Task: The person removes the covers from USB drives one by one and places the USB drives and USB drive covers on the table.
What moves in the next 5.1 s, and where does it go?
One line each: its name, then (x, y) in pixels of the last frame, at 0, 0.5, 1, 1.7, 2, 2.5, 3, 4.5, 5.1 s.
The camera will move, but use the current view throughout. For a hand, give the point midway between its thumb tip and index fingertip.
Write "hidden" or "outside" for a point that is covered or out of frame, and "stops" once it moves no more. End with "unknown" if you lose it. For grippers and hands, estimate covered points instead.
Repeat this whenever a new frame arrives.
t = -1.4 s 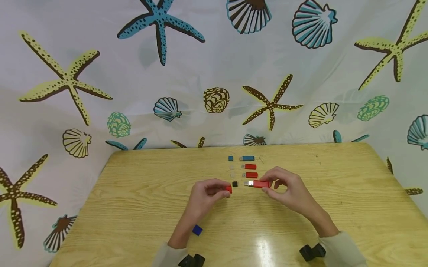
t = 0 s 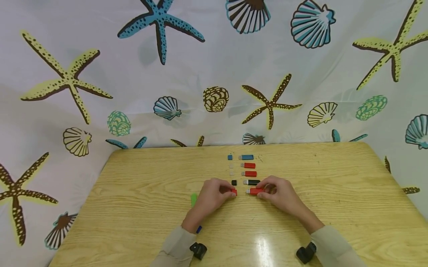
green USB cap: (194, 207) (194, 207) (194, 207) (194, 207) (194, 207) (194, 207) (194, 207) (201, 209) (206, 203)
left hand: (223, 186) (223, 187) (224, 187) (220, 186) (217, 186) (205, 186) (195, 185) (185, 199) (189, 198)
right hand: (242, 185) (241, 187) (241, 187) (243, 184) (244, 182) (242, 183) (238, 185) (214, 194) (203, 193)

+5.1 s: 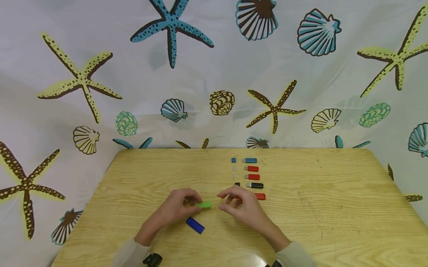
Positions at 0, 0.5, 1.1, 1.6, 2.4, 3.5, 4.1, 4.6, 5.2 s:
green USB drive: (202, 205) (211, 203) (221, 203) (227, 203) (234, 207) (238, 202) (240, 202) (244, 205) (246, 207)
green USB cap: (209, 204) (218, 201) (228, 200) (233, 198) (236, 197) (234, 195) (232, 200) (234, 203) (235, 207)
left hand: (193, 199) (200, 196) (209, 196) (215, 195) (220, 192) (220, 191) (222, 194) (224, 197) (225, 200)
right hand: (207, 194) (205, 194) (214, 193) (220, 191) (224, 190) (226, 195) (228, 193) (230, 198) (233, 201)

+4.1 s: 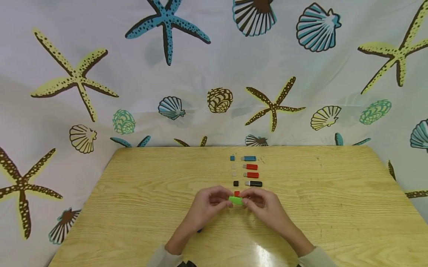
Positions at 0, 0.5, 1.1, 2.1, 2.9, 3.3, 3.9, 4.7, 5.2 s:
green USB drive: (238, 201) (242, 204) (245, 207) (259, 202) (258, 201) (257, 202) stops
green USB cap: (231, 199) (232, 202) (234, 205) (229, 201) (232, 200) (235, 201) (237, 202) stops
right hand: (227, 192) (229, 197) (231, 200) (246, 196) stops

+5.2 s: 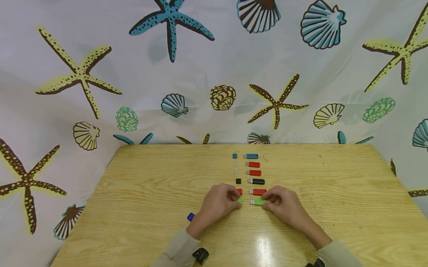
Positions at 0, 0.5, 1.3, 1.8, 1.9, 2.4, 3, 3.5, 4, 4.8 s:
dark blue USB drive: (191, 217) (191, 217) (191, 217) (191, 217) (191, 217) (191, 217) (193, 224) (196, 222) (206, 218) (222, 216)
dark blue USB cap: hidden hidden (202, 225) (202, 225) (202, 225) (202, 225) (202, 224) (205, 220) (215, 213) (229, 211)
left hand: (227, 195) (224, 194) (210, 196) (201, 201) (199, 202) (192, 206) (187, 213) (190, 211) (198, 207) (210, 205)
right hand: (246, 195) (247, 191) (243, 190) (240, 191) (239, 192) (229, 199) (221, 202) (212, 203) (208, 205) (215, 203)

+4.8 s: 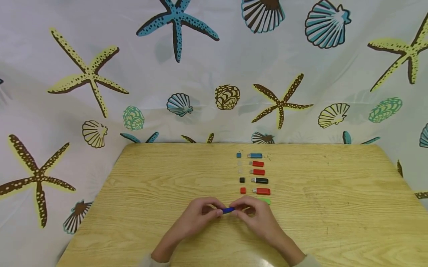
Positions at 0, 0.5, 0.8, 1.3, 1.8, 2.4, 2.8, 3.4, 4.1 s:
dark blue USB drive: (225, 211) (234, 211) (238, 214) (243, 205) (244, 203) (249, 202) (250, 205) (253, 206) (264, 204)
dark blue USB cap: (232, 209) (240, 206) (241, 204) (240, 195) (237, 194) (237, 200) (239, 204) (240, 205) (231, 201)
left hand: (213, 203) (223, 202) (227, 199) (227, 190) (226, 187) (227, 193) (228, 197) (229, 197) (221, 194)
right hand: (218, 202) (227, 198) (229, 197) (231, 195) (232, 194) (233, 195) (235, 198) (238, 199) (250, 198)

